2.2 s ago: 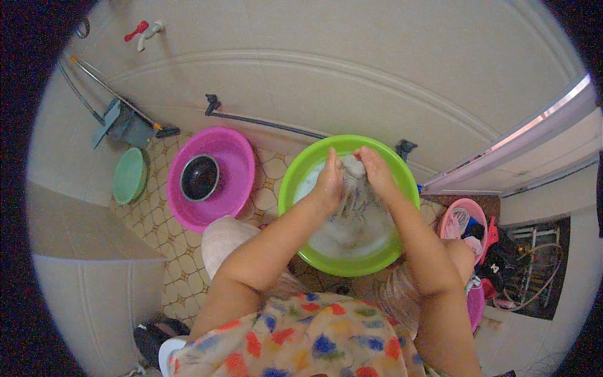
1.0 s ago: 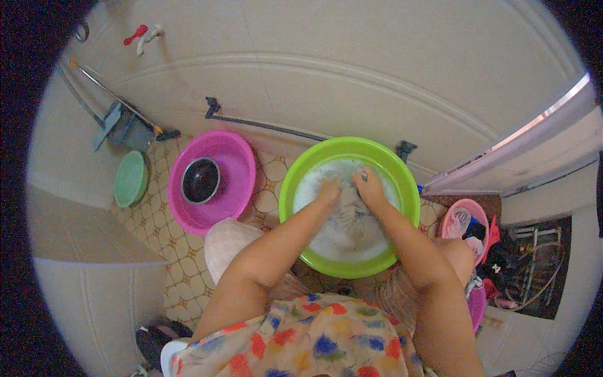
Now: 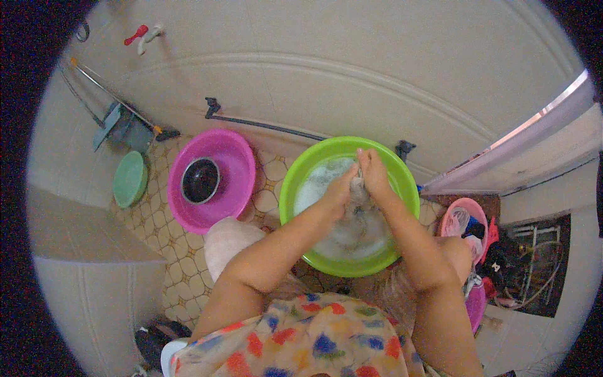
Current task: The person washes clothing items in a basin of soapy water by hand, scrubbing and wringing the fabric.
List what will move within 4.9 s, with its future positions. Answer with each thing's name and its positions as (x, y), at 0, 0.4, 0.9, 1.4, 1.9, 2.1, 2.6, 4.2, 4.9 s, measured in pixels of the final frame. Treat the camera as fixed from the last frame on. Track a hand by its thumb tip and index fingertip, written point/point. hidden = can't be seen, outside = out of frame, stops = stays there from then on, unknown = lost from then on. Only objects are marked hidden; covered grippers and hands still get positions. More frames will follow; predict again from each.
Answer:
light grey garment: (357, 205) (358, 191) (344, 190) (363, 201) (340, 195) (349, 196) (344, 201) (349, 199) (357, 185)
left hand: (358, 166)/(368, 173) (355, 184)/(354, 178) (328, 180)/(331, 167) (362, 210)/(348, 177) (321, 166)/(319, 158) (335, 185)/(326, 182) (336, 177)/(340, 175) (335, 170)/(335, 169) (339, 175)/(346, 173)
right hand: (359, 153)/(361, 158) (364, 161)/(358, 159) (361, 180)/(359, 172) (371, 184)/(362, 184) (360, 172)/(350, 177) (363, 170)/(370, 163) (349, 174)/(351, 168) (358, 163)/(363, 166) (326, 195)/(331, 190)

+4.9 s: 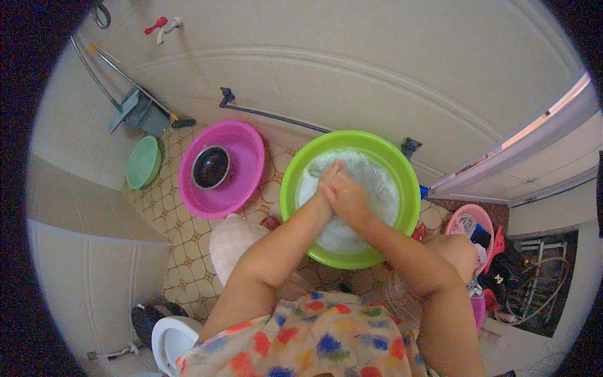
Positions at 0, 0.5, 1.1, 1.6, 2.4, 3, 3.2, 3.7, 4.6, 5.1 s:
light grey garment: (363, 179) (348, 225) (354, 200) (355, 196) (360, 180) (352, 221) (364, 182) (348, 221) (352, 189) (351, 199)
left hand: (345, 169)/(354, 168) (343, 167)/(356, 169) (342, 166)/(357, 166) (341, 157)/(350, 161) unknown
right hand: (330, 185)/(336, 181) (339, 175)/(344, 176) (355, 159)/(359, 168) (361, 152)/(364, 160) (323, 195)/(329, 187) (339, 177)/(346, 170) (327, 189)/(334, 181) (337, 177)/(342, 175) (364, 158)/(369, 163) (355, 171)/(358, 169)

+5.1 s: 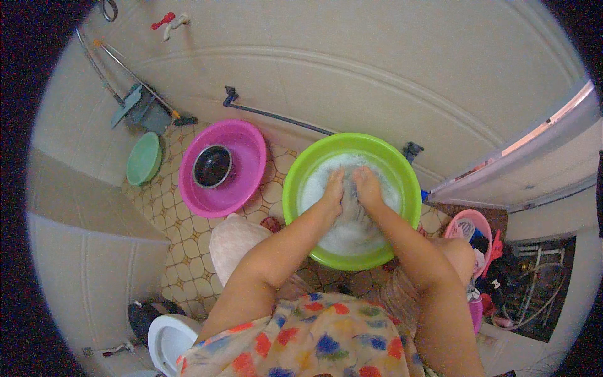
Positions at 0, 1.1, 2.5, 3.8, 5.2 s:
light grey garment: (351, 202) (356, 191) (341, 206) (339, 224) (360, 191)
left hand: (341, 173)/(345, 173) (349, 176)/(355, 161) (337, 170)/(344, 175) (341, 164)/(352, 170) (349, 162)/(347, 160)
right hand: (354, 175)/(358, 172) (365, 175)/(361, 173) (338, 180)/(342, 179) (335, 175)/(340, 177) (367, 170)/(366, 175)

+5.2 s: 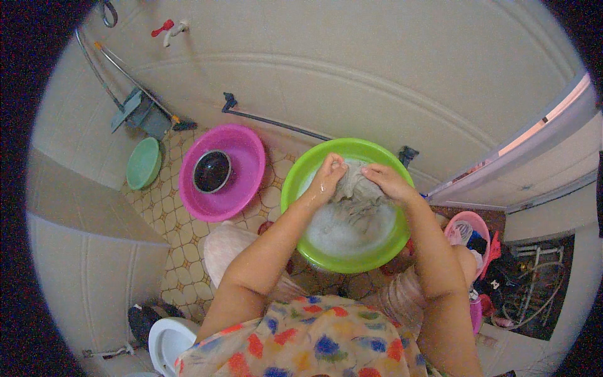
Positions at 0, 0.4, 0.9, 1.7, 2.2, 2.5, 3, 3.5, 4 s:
light grey garment: (358, 194) (363, 190) (352, 207) (351, 224) (359, 214) (352, 222) (362, 195) (352, 195) (353, 209)
left hand: (346, 165)/(344, 163) (357, 177)/(355, 173) (344, 178)/(340, 178) (355, 169)/(364, 176) (357, 169)/(366, 169) (348, 168)/(359, 170) (353, 165)/(359, 172) (329, 160)/(327, 160) (338, 175)/(331, 175)
right hand: (365, 173)/(363, 178) (375, 155)/(371, 159) (358, 179)/(363, 179) (343, 175)/(348, 175) (354, 165)/(356, 169) (340, 175)/(344, 175) (384, 146)/(377, 161) (360, 165)/(363, 173) (356, 178)/(359, 177)

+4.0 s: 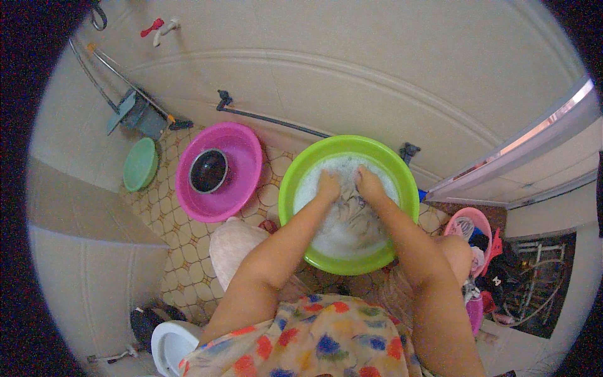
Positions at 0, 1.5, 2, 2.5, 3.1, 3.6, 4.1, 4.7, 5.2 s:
light grey garment: (353, 207) (349, 194) (341, 197) (354, 195) (339, 208) (344, 224) (360, 201) (335, 190) (350, 189)
left hand: (337, 173)/(330, 173) (343, 162)/(346, 160) (319, 151)/(323, 149) (335, 175)/(326, 172) (339, 169)/(346, 172) (343, 166)/(359, 171) (361, 179)/(357, 177) (318, 168)/(327, 159) (320, 163)/(330, 158)
right hand: (355, 176)/(359, 175) (360, 169)/(357, 181) (361, 194)/(349, 198) (372, 168)/(375, 168) (337, 186)/(340, 181) (335, 186)/(340, 183) (374, 154)/(370, 161) (365, 204)/(358, 191) (383, 207)/(383, 192)

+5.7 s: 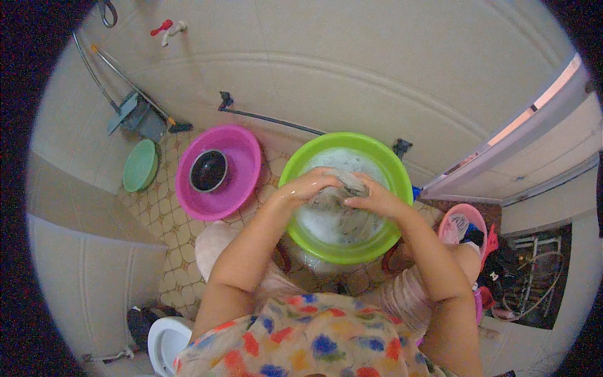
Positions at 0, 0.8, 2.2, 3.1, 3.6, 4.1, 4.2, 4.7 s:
light grey garment: (345, 200) (354, 190) (337, 195) (346, 205) (346, 209) (340, 221) (338, 227) (335, 220)
left hand: (339, 183)/(347, 179) (327, 176)/(324, 174) (328, 167)/(335, 162) (338, 164)/(355, 167) (338, 163)/(350, 165) (333, 160)/(348, 163) (330, 162)/(347, 167) (335, 165)/(347, 167)
right hand: (349, 200)/(350, 176) (375, 154)/(368, 150) (343, 175)/(348, 170) (337, 170)/(341, 169) (337, 164)/(341, 164) (325, 177)/(330, 172) (321, 183)/(327, 178) (327, 175)/(334, 176)

